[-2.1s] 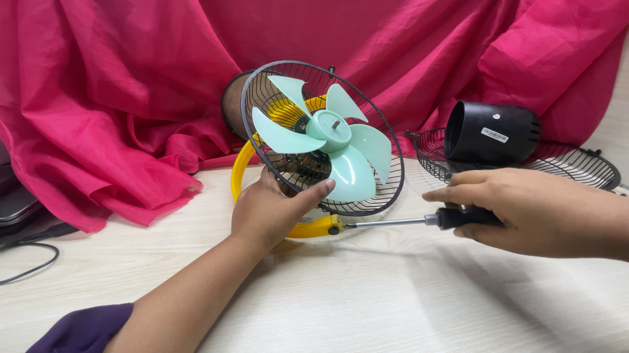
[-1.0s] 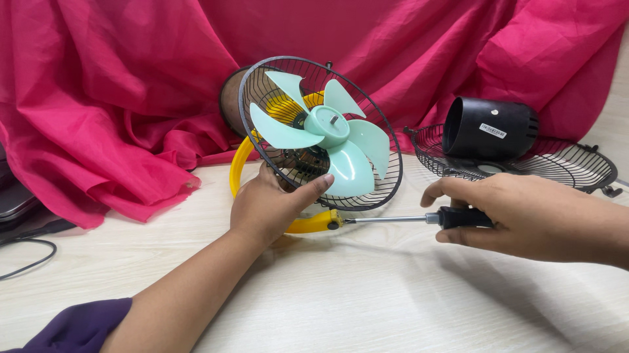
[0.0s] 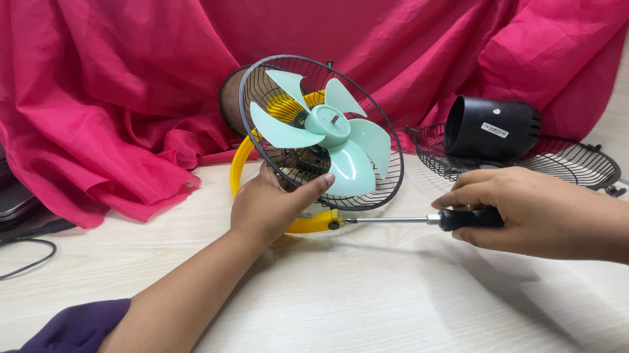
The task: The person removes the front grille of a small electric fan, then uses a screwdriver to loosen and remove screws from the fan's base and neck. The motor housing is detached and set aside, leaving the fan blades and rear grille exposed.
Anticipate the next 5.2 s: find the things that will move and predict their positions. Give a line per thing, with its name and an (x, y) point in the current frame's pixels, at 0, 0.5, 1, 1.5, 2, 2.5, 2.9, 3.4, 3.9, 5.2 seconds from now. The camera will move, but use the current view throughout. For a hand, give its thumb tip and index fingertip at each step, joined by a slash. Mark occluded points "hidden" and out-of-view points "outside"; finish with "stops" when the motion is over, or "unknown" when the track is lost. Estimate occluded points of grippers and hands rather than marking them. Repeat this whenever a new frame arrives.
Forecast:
black-handled screwdriver: (440, 220) (441, 216) (443, 221) (442, 213) (444, 213) (439, 205) (442, 210) (438, 215) (418, 217) (418, 217)
small metal screw: hidden hidden hidden hidden (349, 220) (349, 220) (349, 220) (349, 220) (348, 219) (407, 196)
right hand: (459, 237)/(438, 209) (438, 220)/(422, 204) (457, 244)/(456, 213) (455, 229)/(439, 203) (451, 230)/(436, 195) (451, 218)/(428, 181) (446, 221)/(440, 195) (461, 228)/(430, 207) (362, 238)/(348, 219) (411, 192)/(409, 185)

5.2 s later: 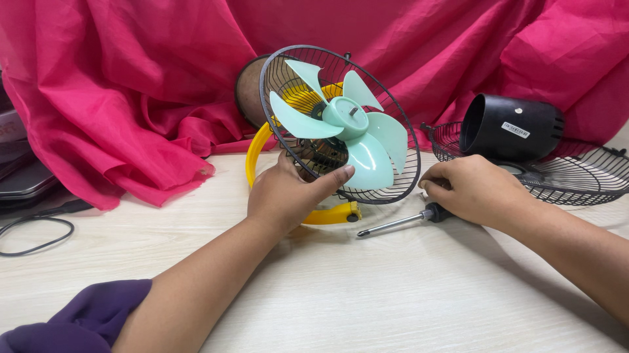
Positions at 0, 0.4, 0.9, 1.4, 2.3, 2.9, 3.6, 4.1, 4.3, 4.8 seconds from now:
black-handled screwdriver: (432, 213) (439, 213) (456, 214) (469, 217) (463, 208) (457, 212) (453, 212) (454, 211) (457, 208) (455, 204)
small metal screw: (424, 193) (428, 209) stops
right hand: (428, 189)/(425, 182) (469, 201)/(437, 196) (481, 231)/(467, 211) (481, 220)/(474, 215) (475, 237)/(453, 200) (467, 217)/(443, 197) (447, 233)/(438, 199) (462, 229)/(438, 199) (450, 234)/(441, 195) (466, 220)/(435, 189)

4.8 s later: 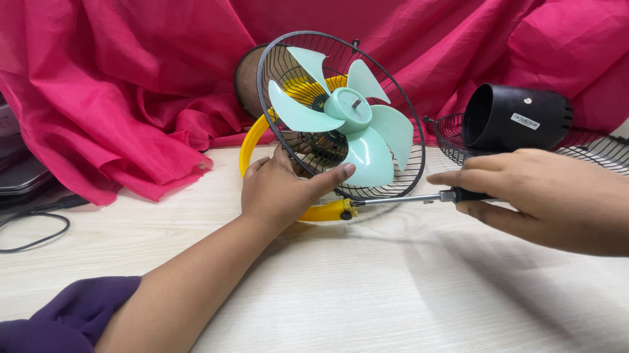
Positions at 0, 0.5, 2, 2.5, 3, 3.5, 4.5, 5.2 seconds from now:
right hand: (466, 212)/(434, 180) (469, 218)/(456, 188) (471, 208)/(452, 183) (464, 218)/(456, 186) (471, 210)/(445, 174) (467, 201)/(432, 173) (475, 210)/(451, 184) (465, 217)/(443, 177)

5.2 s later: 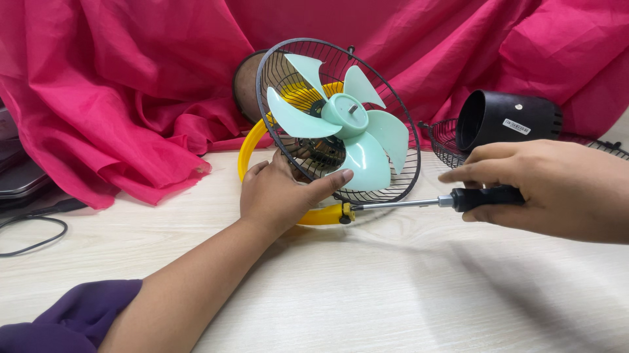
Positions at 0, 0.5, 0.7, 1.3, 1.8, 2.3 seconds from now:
right hand: (461, 221)/(439, 183) (469, 203)/(448, 187) (479, 202)/(452, 176) (467, 204)/(437, 181) (480, 212)/(469, 190) (469, 209)/(444, 182)

